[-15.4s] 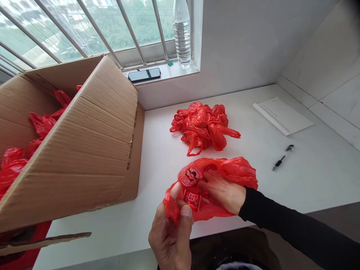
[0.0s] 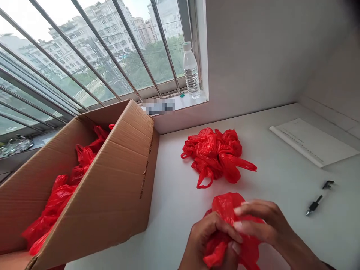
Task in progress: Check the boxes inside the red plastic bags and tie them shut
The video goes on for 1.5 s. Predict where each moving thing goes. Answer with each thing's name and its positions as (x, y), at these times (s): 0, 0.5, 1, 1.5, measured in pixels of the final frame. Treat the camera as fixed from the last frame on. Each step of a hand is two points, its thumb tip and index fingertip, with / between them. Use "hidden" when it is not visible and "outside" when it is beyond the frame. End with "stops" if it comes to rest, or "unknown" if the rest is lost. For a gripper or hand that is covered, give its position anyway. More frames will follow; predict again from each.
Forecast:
red plastic bag with small boxes: (232, 229) (234, 242) (231, 246) (233, 240)
left hand: (241, 243)/(239, 248) (219, 241)/(230, 228) (218, 242)/(218, 245) (210, 232)/(216, 215)

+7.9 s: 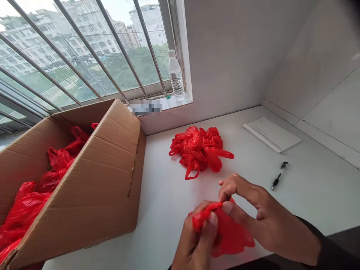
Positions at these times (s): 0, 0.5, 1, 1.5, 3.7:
red plastic bag with small boxes: (226, 229) (217, 221) (223, 224) (217, 221) (190, 213)
left hand: (208, 210)/(215, 205) (221, 223)/(217, 223) (205, 218)/(216, 211) (191, 234)/(197, 211) (196, 212)/(190, 200)
right hand: (223, 203)/(225, 210) (216, 230)/(205, 202) (213, 205)/(206, 205) (224, 191)/(227, 197) unknown

